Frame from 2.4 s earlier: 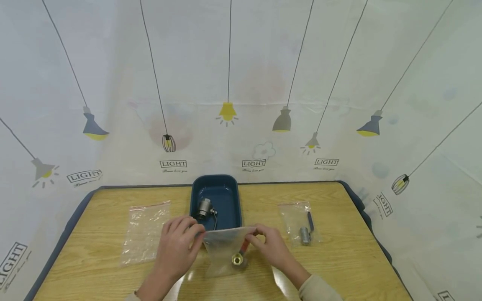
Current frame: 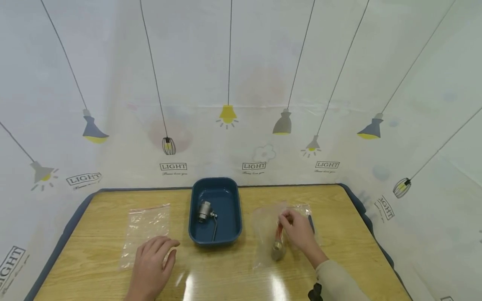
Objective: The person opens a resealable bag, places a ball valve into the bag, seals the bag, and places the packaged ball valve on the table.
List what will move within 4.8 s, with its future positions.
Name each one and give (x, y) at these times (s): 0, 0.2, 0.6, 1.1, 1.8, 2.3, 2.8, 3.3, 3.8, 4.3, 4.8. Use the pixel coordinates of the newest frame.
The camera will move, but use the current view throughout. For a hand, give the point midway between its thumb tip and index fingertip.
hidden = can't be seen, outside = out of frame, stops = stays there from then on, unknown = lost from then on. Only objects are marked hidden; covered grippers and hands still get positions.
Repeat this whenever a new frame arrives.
clear zip bag containing red-handled ball valve: (270, 237) (267, 231) (260, 226) stops
clear zip bag with red seal strip: (146, 232) (146, 232) (146, 232) (146, 232) (146, 232) (146, 232) (146, 232) (146, 232) (153, 233) (153, 240) (152, 242)
left hand: (180, 242) (179, 243) (178, 245) (175, 247) (178, 244) (176, 243) (169, 239) (163, 226) (158, 218) (157, 218) (145, 215)
right hand: (278, 214) (276, 211) (272, 210) (272, 209) (279, 207) (276, 215) (267, 225) (263, 231) (260, 235) stops

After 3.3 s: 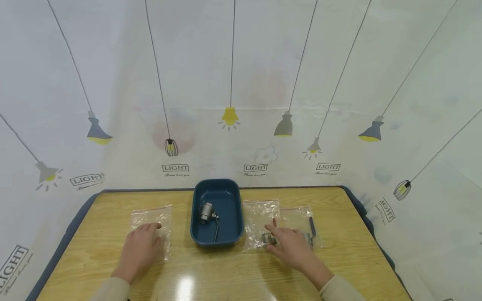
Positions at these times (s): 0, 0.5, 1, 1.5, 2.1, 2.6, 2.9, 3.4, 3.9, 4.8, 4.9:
clear zip bag with red seal strip: (151, 232) (156, 233) (156, 240) (155, 242) (153, 253) (156, 250) (158, 253) (183, 264) (207, 274) (215, 276) (215, 276)
left hand: (165, 227) (160, 219) (159, 219) (148, 216) (149, 215) (156, 214) (161, 216) (193, 233) (214, 241) (225, 247) (225, 246)
right hand: (264, 232) (261, 236) (260, 236) (260, 237) (260, 237) (260, 236) (258, 234) (251, 233) (236, 237) (227, 244) (227, 244)

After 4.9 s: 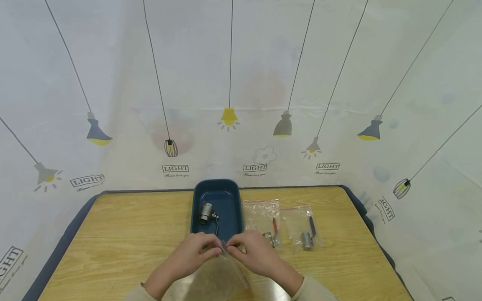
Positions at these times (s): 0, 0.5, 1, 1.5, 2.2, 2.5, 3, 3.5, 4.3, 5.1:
clear zip bag with red seal strip: (215, 276) (215, 276) (212, 276) (212, 275) (210, 268) (210, 268) (209, 266) (209, 264) (207, 262) (215, 274)
left hand: (225, 246) (225, 244) (225, 241) (225, 235) (225, 242) (226, 243) (224, 240) (223, 241) (223, 239) (222, 246)

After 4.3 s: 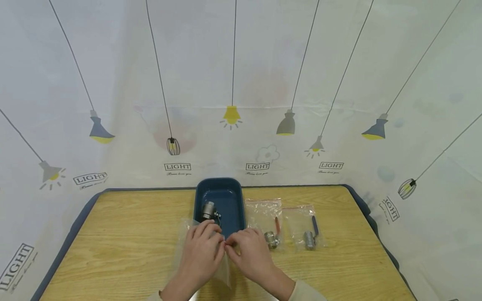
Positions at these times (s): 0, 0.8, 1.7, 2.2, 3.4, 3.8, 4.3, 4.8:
clear zip bag with red seal strip: (209, 261) (217, 273) (214, 271) (214, 271) (217, 271) (217, 271) (217, 270) (215, 266)
left hand: (225, 238) (224, 246) (225, 244) (221, 245) (216, 240) (215, 239) (212, 237) (208, 236)
right hand: (227, 242) (230, 246) (226, 247) (225, 247) (232, 246) (234, 247) (237, 248) (241, 253)

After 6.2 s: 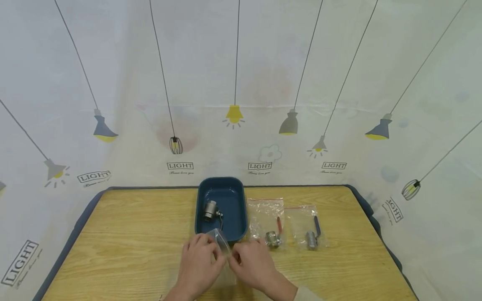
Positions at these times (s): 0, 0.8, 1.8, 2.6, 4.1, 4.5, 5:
clear zip bag with red seal strip: (219, 263) (217, 266) (217, 263) (217, 263) (202, 262) stops
left hand: (221, 253) (206, 247) (210, 247) (210, 245) (200, 245) stops
right hand: (234, 254) (243, 250) (235, 242) (232, 240) (214, 210) stops

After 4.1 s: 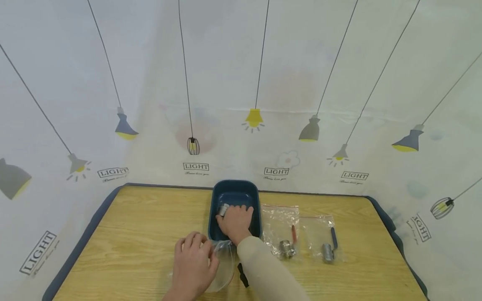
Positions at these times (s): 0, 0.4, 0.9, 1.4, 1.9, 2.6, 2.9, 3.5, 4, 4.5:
clear zip bag with red seal strip: (215, 267) (215, 266) (213, 266) (212, 266) (211, 267) (212, 266) (213, 266) (216, 268) (226, 275) (225, 271)
steel ball valve with dark lever: (224, 211) (223, 212) (222, 214) (222, 213) (222, 213) (220, 214) (225, 215) (246, 220) (256, 231) (250, 245)
left hand: (214, 249) (212, 251) (211, 251) (210, 250) (210, 249) (210, 247) (213, 249) (221, 253) (236, 253) (238, 248)
right hand: (227, 213) (227, 212) (227, 211) (226, 212) (225, 214) (224, 212) (228, 211) (247, 217) (258, 228) (254, 240)

